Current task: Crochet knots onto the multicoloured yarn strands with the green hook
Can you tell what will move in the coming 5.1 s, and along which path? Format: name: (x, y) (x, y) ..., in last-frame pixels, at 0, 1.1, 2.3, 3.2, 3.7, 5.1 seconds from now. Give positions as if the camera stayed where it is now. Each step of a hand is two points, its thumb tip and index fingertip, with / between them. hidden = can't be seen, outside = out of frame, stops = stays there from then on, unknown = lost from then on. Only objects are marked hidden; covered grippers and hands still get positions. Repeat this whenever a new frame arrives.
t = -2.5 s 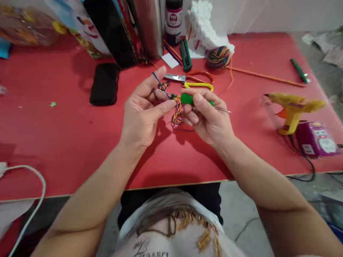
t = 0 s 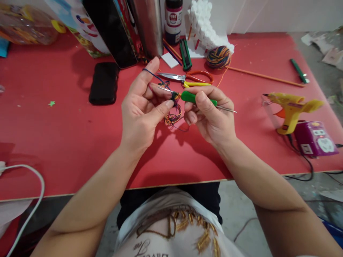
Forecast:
green-handled crochet hook: (198, 99) (203, 106) (224, 106) (198, 98) (195, 101) (219, 109)
multicoloured yarn crochet piece: (175, 101) (174, 102) (176, 124) (174, 99) (176, 103) (183, 129)
left hand: (180, 101)/(160, 63) (174, 102)/(155, 62) (182, 129)/(185, 75) (178, 98)/(158, 62) (183, 105)/(162, 63) (189, 136)/(198, 91)
right hand: (196, 89)/(190, 92) (201, 100)/(190, 96) (223, 89)/(212, 103) (203, 84)/(194, 92) (197, 86)/(187, 95) (211, 100)/(208, 109)

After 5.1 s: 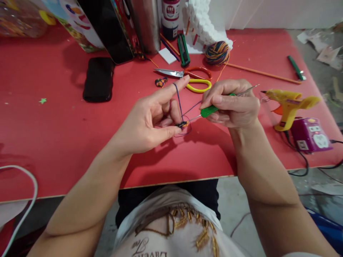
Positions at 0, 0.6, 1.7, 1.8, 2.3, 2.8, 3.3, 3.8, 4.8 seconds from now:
green-handled crochet hook: (219, 105) (218, 104) (214, 101) (212, 102) (198, 98) (200, 109) (203, 105) (202, 102) (195, 115)
multicoloured yarn crochet piece: (182, 126) (180, 124) (175, 118) (175, 117) (171, 104) (176, 108) (177, 100) (177, 104) (178, 106)
left hand: (188, 134)/(197, 86) (183, 129)/(195, 85) (176, 124)/(184, 75) (177, 124)/(185, 69) (177, 110)/(164, 62) (187, 111)/(171, 59) (179, 101)/(162, 61) (179, 107)/(161, 57) (182, 106)/(166, 57)
right hand: (211, 96)/(207, 105) (207, 96)/(205, 102) (204, 90)/(202, 99) (203, 88)/(201, 98) (198, 83)/(189, 93) (182, 107)/(179, 99) (188, 99)/(183, 95) (194, 95)/(188, 100) (184, 114)/(179, 93)

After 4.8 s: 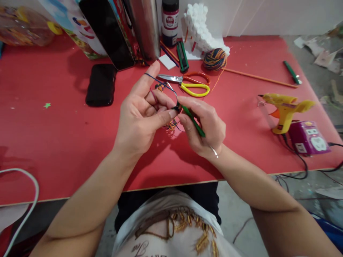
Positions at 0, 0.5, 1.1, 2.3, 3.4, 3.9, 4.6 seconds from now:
green-handled crochet hook: (193, 120) (210, 109) (222, 108) (210, 118) (197, 126) (215, 117) (215, 108)
multicoloured yarn crochet piece: (177, 111) (184, 125) (184, 130) (172, 114) (173, 108) (172, 115) (173, 118)
left hand: (180, 112)/(166, 66) (187, 130)/(190, 76) (185, 132)/(194, 78) (172, 114)/(166, 80) (183, 109)/(164, 57) (181, 115)/(175, 65) (180, 117)/(178, 68)
right hand: (182, 118)/(178, 99) (201, 97)/(196, 112) (206, 104)/(204, 113) (188, 115)/(182, 113) (180, 120)/(175, 114) (192, 109)/(190, 115) (195, 101)/(196, 110)

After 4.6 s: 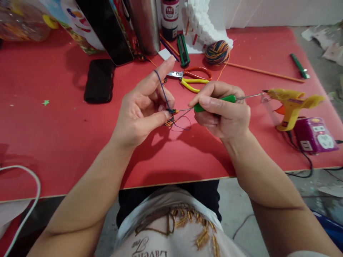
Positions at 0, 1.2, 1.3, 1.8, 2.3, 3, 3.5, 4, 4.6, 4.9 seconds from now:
green-handled crochet hook: (215, 103) (200, 98) (201, 100) (199, 97) (198, 105) (196, 99) (193, 110) (196, 101) (194, 106) (193, 101)
multicoloured yarn crochet piece: (172, 114) (170, 101) (171, 102) (171, 97) (173, 107) (172, 98) (175, 99) (173, 99) (170, 98) (170, 98)
left hand: (179, 113)/(176, 60) (172, 101)/(166, 67) (173, 101)/(168, 69) (174, 96)/(168, 68) (176, 103)/(167, 61) (180, 101)/(154, 54) (179, 97)/(165, 73) (174, 95)/(155, 63) (170, 91)/(150, 66) (171, 96)/(156, 71)
right hand: (195, 96)/(195, 105) (196, 83)/(186, 90) (196, 85)/(187, 93) (198, 78)/(188, 86) (190, 90)/(183, 97) (194, 88)/(182, 91) (183, 111)/(180, 96) (195, 87)/(183, 92) (189, 95)/(182, 93) (191, 90)/(182, 91)

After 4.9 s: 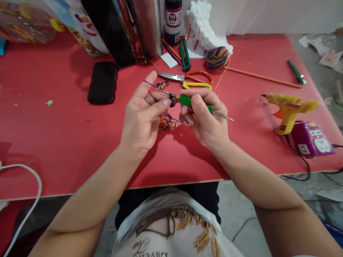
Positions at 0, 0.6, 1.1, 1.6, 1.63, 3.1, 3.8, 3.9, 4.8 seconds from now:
green-handled crochet hook: (196, 104) (196, 100) (201, 102) (200, 101) (200, 101) (203, 106) (213, 104) (214, 104) (227, 103)
multicoloured yarn crochet piece: (173, 101) (174, 100) (179, 102) (179, 101) (178, 101) (177, 101) (174, 102) (174, 102) (176, 114)
left hand: (174, 99)/(160, 75) (176, 100)/(162, 65) (184, 103)/(165, 65) (182, 101)/(163, 63) (182, 101)/(163, 63) (179, 98)/(161, 63) (179, 102)/(159, 60) (179, 102)/(159, 58) (181, 114)/(176, 62)
right hand: (194, 94)/(185, 95) (201, 85)/(184, 92) (202, 88)/(186, 91) (203, 86)/(186, 91) (204, 85)/(186, 91) (203, 93)/(186, 97) (212, 85)/(197, 94) (214, 82)/(194, 97) (220, 85)/(211, 98)

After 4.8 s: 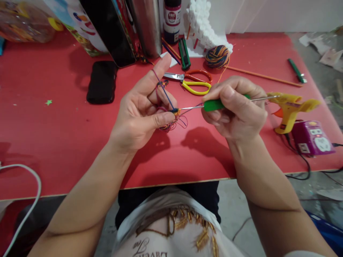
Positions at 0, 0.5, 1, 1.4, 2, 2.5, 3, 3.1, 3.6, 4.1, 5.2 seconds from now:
green-handled crochet hook: (226, 102) (228, 102) (224, 103) (199, 102) (198, 101) stops
multicoloured yarn crochet piece: (175, 114) (175, 114) (178, 117) (178, 101) (175, 99) (173, 101) stops
left hand: (180, 113)/(175, 60) (180, 115)/(174, 65) (183, 116)/(179, 72) (181, 107)/(155, 59) (179, 99)/(155, 63) (174, 96)/(150, 61) (170, 97)/(148, 63) (171, 97)/(150, 65) (169, 97)/(151, 65) (172, 97)/(152, 65) (168, 95)/(152, 67)
right hand: (219, 84)/(210, 97) (218, 86)/(210, 98) (217, 79)/(206, 100) (205, 72)/(188, 91) (201, 76)/(188, 90) (194, 93)/(177, 93) (199, 84)/(182, 94) (198, 83)/(184, 94) (194, 88)/(180, 95) (198, 84)/(183, 94) (195, 88)/(180, 94)

